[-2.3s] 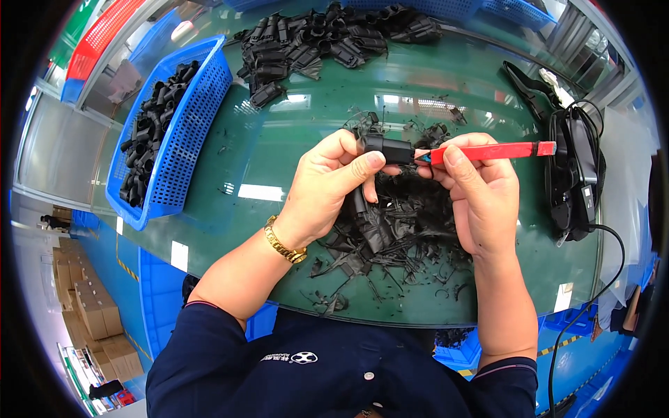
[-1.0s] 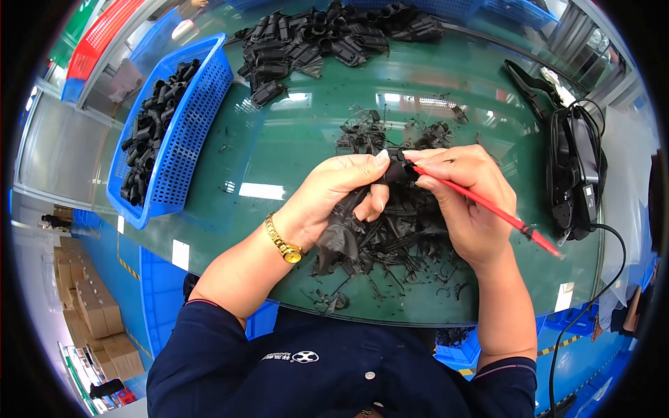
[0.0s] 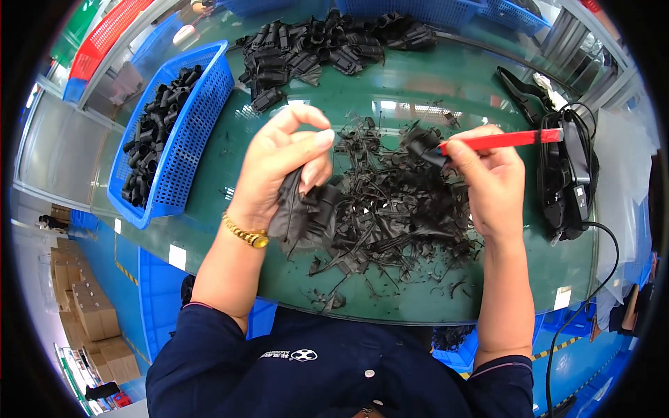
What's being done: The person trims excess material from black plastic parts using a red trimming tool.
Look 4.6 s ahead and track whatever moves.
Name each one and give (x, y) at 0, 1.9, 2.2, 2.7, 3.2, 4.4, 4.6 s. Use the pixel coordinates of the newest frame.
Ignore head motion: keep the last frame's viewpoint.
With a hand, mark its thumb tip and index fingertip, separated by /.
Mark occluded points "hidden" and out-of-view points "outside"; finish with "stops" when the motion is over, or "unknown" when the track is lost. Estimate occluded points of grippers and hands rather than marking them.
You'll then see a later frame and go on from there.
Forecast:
red trimming tool: (500, 140) (493, 152) (480, 164) (470, 171) (425, 245) (472, 170) (467, 187)
black plastic elbow part: (423, 146) (368, 159) (369, 163) (384, 187) (377, 184) (386, 187) (385, 188)
black molded sheet of parts: (303, 212) (340, 234) stops
left hand: (334, 145)/(332, 139) (379, 171)/(375, 146) (377, 170)/(368, 155) (394, 199)/(387, 185) (390, 190)/(384, 182) (390, 198)/(389, 183) (389, 198)/(389, 184)
right hand: (453, 147)/(454, 142) (448, 154)/(453, 149) (440, 152)/(443, 150) (417, 181)/(419, 170) (393, 208)/(393, 190) (417, 181)/(417, 174) (408, 189)/(412, 180)

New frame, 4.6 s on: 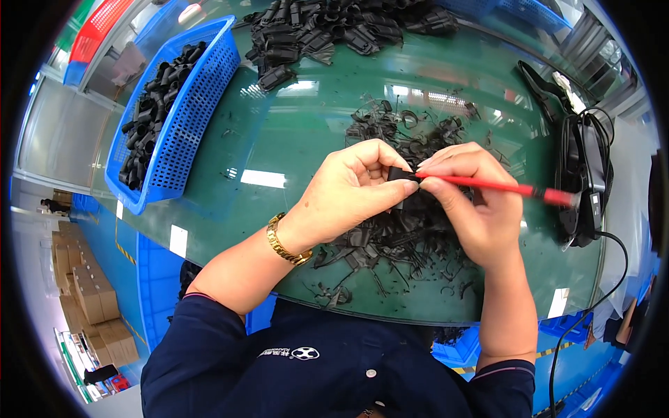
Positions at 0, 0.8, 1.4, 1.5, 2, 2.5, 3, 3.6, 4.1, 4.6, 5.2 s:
red trimming tool: (493, 185) (514, 157) (502, 167) (496, 195) (511, 165) (513, 171) (501, 157) (493, 144) (506, 151) (503, 147) (516, 171)
black plastic elbow part: (402, 178) (410, 183) (406, 183) (406, 182) (421, 176) (402, 149) (414, 150) hidden hidden hidden hidden
black molded sheet of parts: (351, 222) (351, 222) (351, 222) (351, 222) (351, 222) (351, 222) (351, 222) (351, 222) (351, 222) (351, 222) (412, 189)
left hand: (406, 189)/(406, 174) (406, 179)/(413, 165) (404, 182)/(411, 169) (403, 180)/(408, 169) (407, 177)/(409, 164) (384, 142)/(394, 147) (397, 155)/(390, 146) (257, 78)/(245, 77) (172, 108)/(151, 100) (358, 181)/(360, 161) (411, 164)/(404, 154)
right hand: (429, 181)/(435, 172) (461, 158)/(463, 148) (440, 172)/(443, 162) (430, 180)/(437, 168) (454, 150)/(458, 143) (458, 169)/(463, 156) (461, 154)/(462, 145) (453, 148)/(452, 149) (458, 152)/(457, 149) (454, 150)/(451, 145) (451, 160)/(457, 149)

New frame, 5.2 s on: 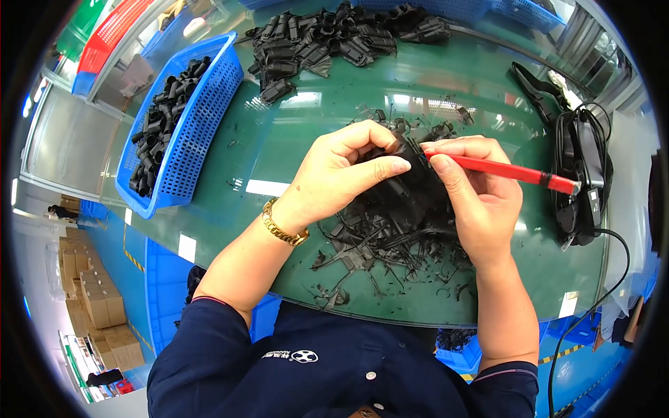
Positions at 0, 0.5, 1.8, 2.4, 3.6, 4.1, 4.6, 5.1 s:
red trimming tool: (502, 169) (495, 147) (489, 158) (485, 159) (501, 175) (497, 146) (504, 144) (481, 150)
black molded sheet of parts: (399, 190) (409, 195) (345, 219) (353, 222) (340, 230) (346, 225) (347, 227) (323, 219)
black plastic elbow part: (412, 165) (408, 167) (381, 144) (388, 153) (399, 171) (389, 152) (399, 157) (394, 163)
left hand: (401, 167)/(394, 159) (390, 165)/(389, 157) (368, 137)/(359, 146) (376, 156)/(360, 157) (388, 157)/(383, 175) (375, 146)/(364, 155) (386, 159)/(374, 160) (373, 150)/(364, 144)
right hand: (437, 162)/(442, 151) (454, 144)/(455, 139) (447, 155)/(447, 148) (441, 158)/(444, 150) (440, 168)/(446, 157) (462, 143)/(459, 139) (461, 144)/(463, 138) (429, 164)/(429, 157)

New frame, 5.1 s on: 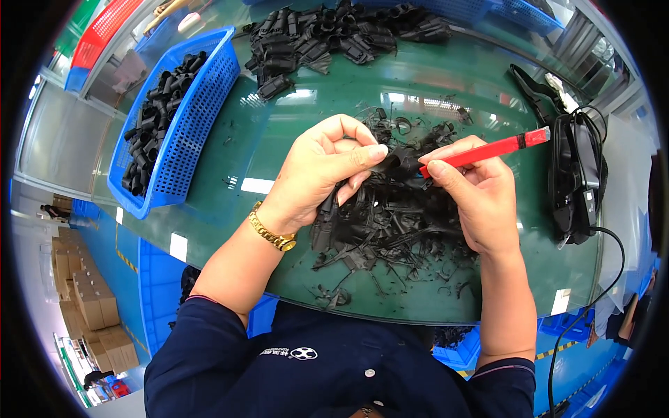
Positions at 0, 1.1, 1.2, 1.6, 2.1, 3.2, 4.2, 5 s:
red trimming tool: (485, 153) (499, 162) (495, 163) (492, 183) (520, 175) (499, 162) (486, 184) (493, 176)
black plastic elbow part: (399, 164) (404, 164) (406, 170) (407, 176) (405, 172) (396, 183) stops
left hand: (379, 151)/(369, 144) (400, 182)/(401, 157) (405, 187)/(404, 164) (407, 192)/(408, 171) (404, 184)/(404, 141) (404, 184)/(398, 169) (406, 186)/(399, 170) (407, 192)/(403, 179)
right hand: (433, 165)/(434, 158) (444, 164)/(446, 154) (440, 168)/(442, 158) (428, 175)/(432, 165) (470, 144)/(477, 140) (445, 170)/(446, 161) (439, 160)/(445, 150) (438, 163)/(442, 157)

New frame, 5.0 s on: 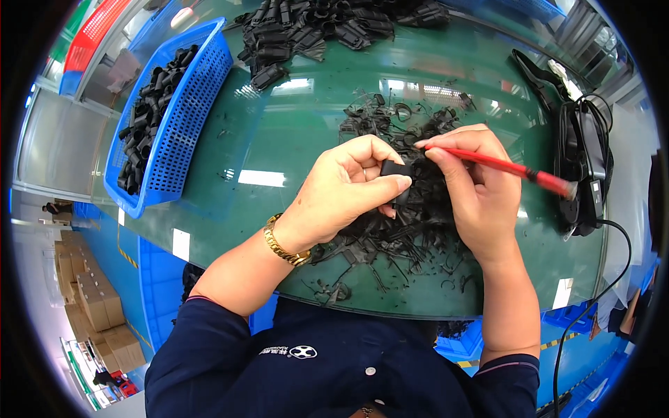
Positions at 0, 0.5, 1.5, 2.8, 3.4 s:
red trimming tool: (498, 165) (490, 152) (461, 204) (488, 182) (515, 146)
left hand: (405, 182)/(401, 168) (401, 182)/(395, 169) (407, 193)/(400, 183) (402, 179)/(403, 169) (402, 173)/(403, 158)
right hand: (438, 151)/(442, 145) (435, 164)/(434, 153) (435, 156)/(438, 144) (423, 172)/(429, 162) (458, 146)/(461, 134)

